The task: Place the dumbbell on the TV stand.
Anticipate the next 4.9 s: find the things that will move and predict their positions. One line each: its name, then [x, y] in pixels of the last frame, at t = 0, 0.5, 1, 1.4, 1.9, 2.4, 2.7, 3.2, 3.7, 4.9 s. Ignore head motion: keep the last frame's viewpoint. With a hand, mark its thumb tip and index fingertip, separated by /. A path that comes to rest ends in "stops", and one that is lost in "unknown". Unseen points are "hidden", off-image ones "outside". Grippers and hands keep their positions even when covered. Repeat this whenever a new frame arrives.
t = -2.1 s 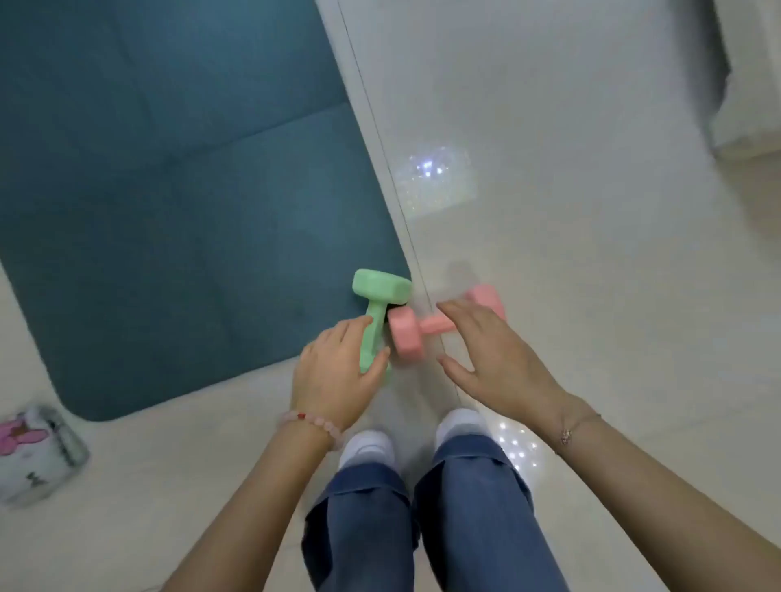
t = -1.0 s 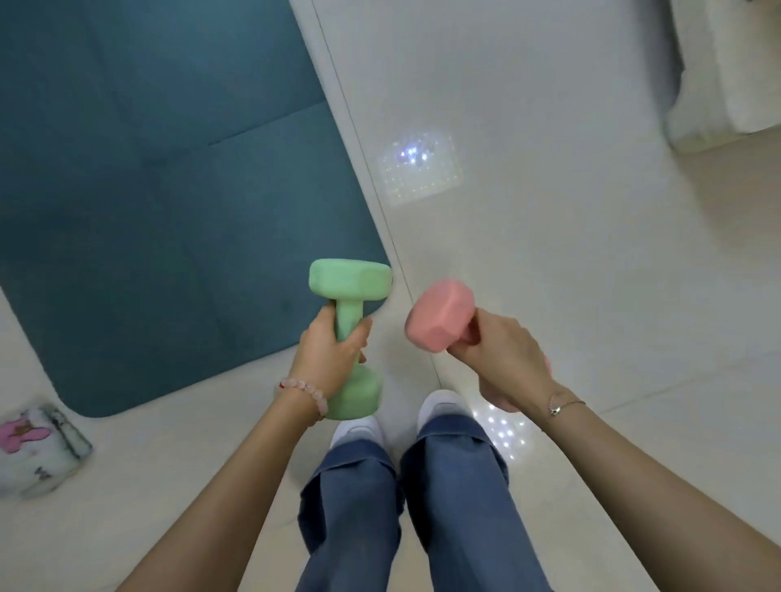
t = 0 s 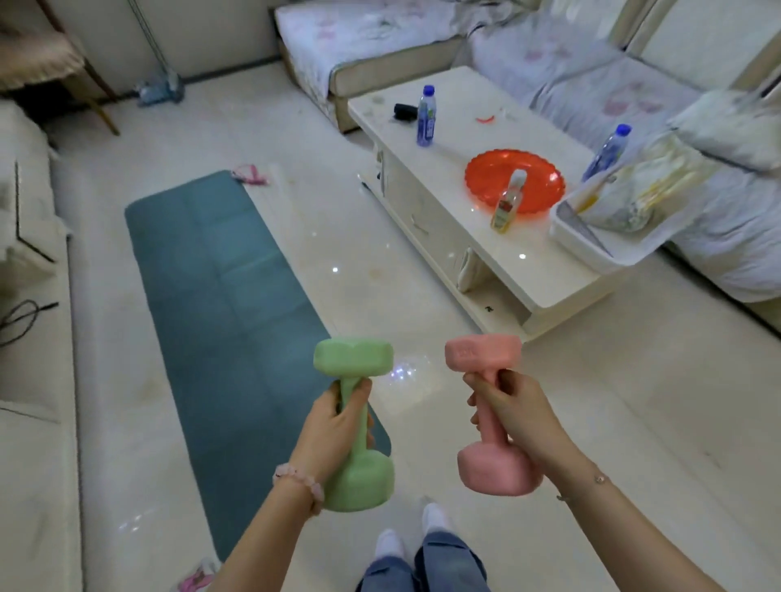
green dumbbell: [355, 421] [321, 433] [323, 337] [362, 217] [324, 138] [267, 53] [266, 33] outside outside outside
pink dumbbell: [491, 413] [527, 446] [477, 319] [460, 161] [400, 84] [319, 5] outside outside outside outside
left hand: [367, 378]/[369, 403] [336, 379]/[341, 409] [332, 291]/[337, 318] [365, 178]/[368, 205] [321, 107]/[330, 126] [266, 30]/[271, 45] [264, 12]/[270, 26] outside outside outside
right hand: [467, 376]/[469, 390] [494, 384]/[495, 399] [449, 282]/[452, 297] [433, 151]/[435, 168] [379, 87]/[383, 105] [310, 16]/[316, 36] outside/[304, 14] outside outside outside

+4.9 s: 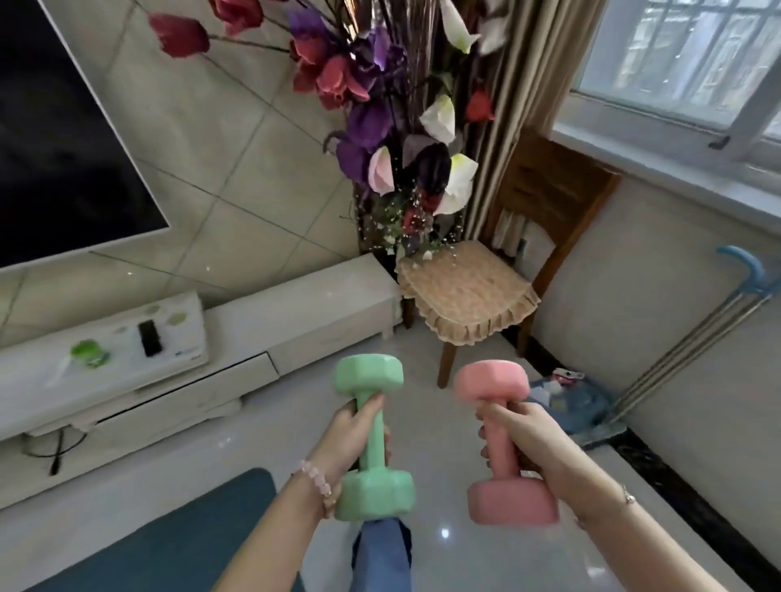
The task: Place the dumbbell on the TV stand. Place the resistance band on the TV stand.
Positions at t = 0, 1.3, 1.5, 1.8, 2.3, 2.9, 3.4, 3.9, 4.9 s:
green dumbbell: [372, 436] [306, 228] [314, 245] [331, 272] [350, 285] stops
pink dumbbell: [502, 442] [342, 215] [340, 231] [356, 263] [368, 270] [371, 272] [368, 265] stops
left hand: [384, 396]/[385, 420] [308, 224]/[312, 230] [314, 238]/[320, 247] [329, 265]/[334, 273] [349, 281]/[352, 286] [356, 277]/[358, 284] [349, 283]/[350, 283] [303, 249]/[298, 250] [217, 199]/[200, 207]
right hand: [474, 403]/[474, 416] [340, 222]/[341, 225] [339, 237]/[341, 238] [354, 267]/[356, 272] [368, 274]/[368, 275] [372, 276]/[372, 279] [372, 274]/[373, 273] [318, 243]/[316, 239] [239, 179]/[231, 172]

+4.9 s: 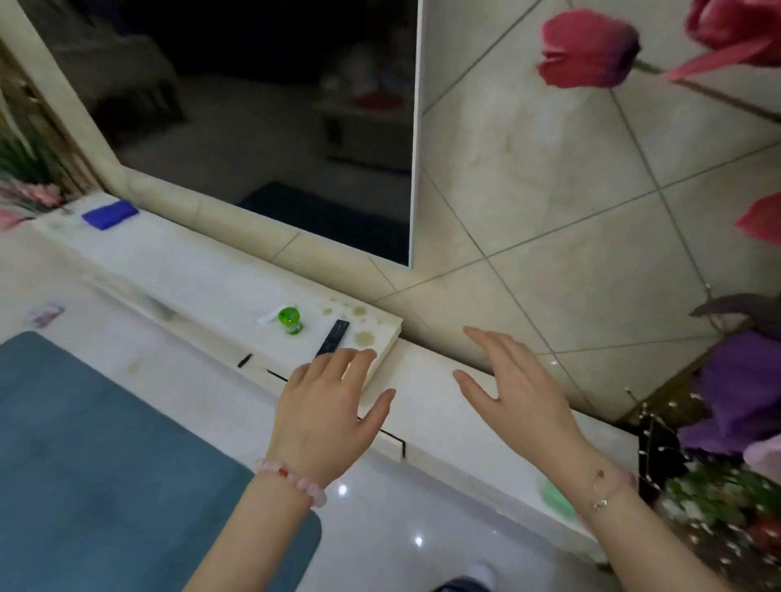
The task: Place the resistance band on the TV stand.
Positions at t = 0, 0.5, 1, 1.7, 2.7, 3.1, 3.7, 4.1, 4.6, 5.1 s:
left hand: [387, 388]/[368, 366] [274, 468]/[256, 431] outside unknown
right hand: [456, 370]/[465, 331] [361, 440]/[366, 370] outside unknown

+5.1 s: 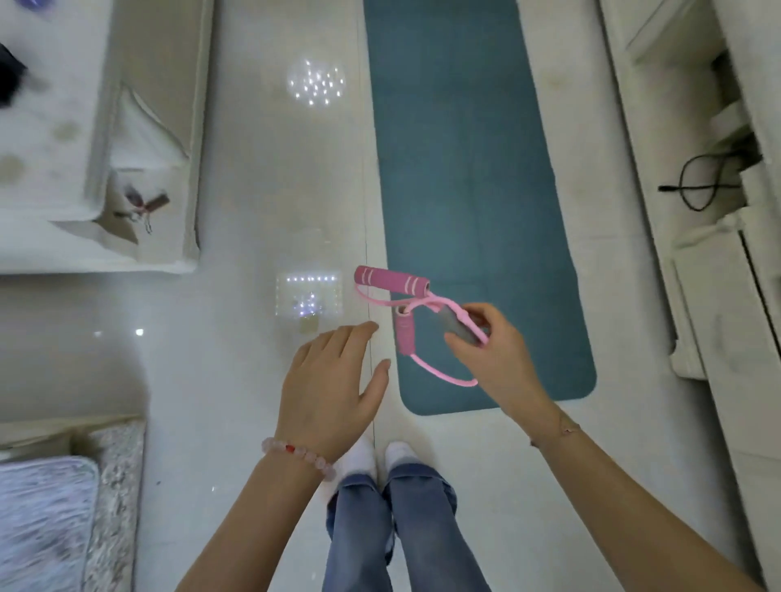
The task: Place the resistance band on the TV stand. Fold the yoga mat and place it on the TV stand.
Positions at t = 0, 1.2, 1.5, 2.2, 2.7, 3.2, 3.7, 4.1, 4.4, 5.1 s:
pink resistance band: [416, 314] hidden hidden hidden outside outside outside outside outside outside

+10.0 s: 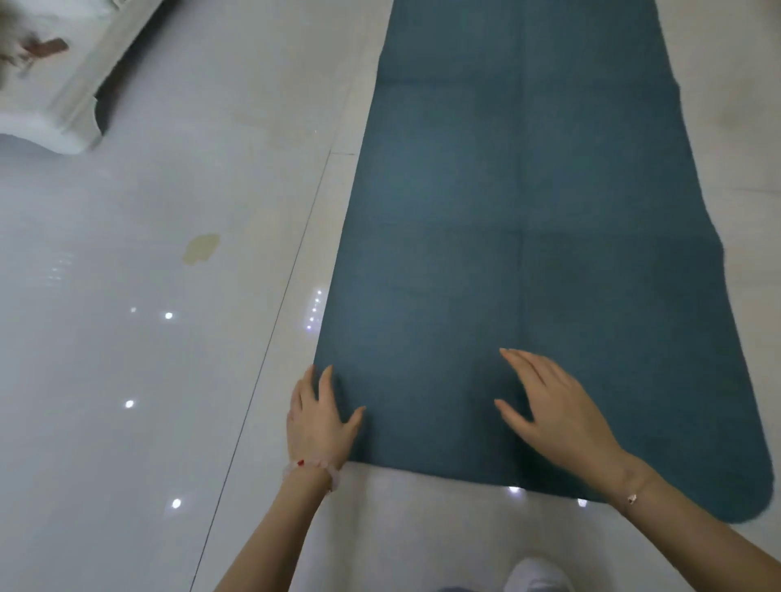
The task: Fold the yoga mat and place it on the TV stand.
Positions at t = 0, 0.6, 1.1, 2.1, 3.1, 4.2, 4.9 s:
teal and green yoga mat: [522, 195] [522, 189] [534, 175] [621, 179] [610, 192] [618, 94] outside
left hand: [359, 406]/[325, 367] [353, 389]/[356, 374] [444, 390]/[422, 354] [613, 384]/[620, 308] [547, 311]/[522, 298] [547, 201]/[554, 123] outside
right hand: [499, 403]/[508, 359] [411, 339]/[421, 317] [428, 321]/[432, 315] [762, 385]/[769, 379] [743, 359]/[747, 359] outside outside

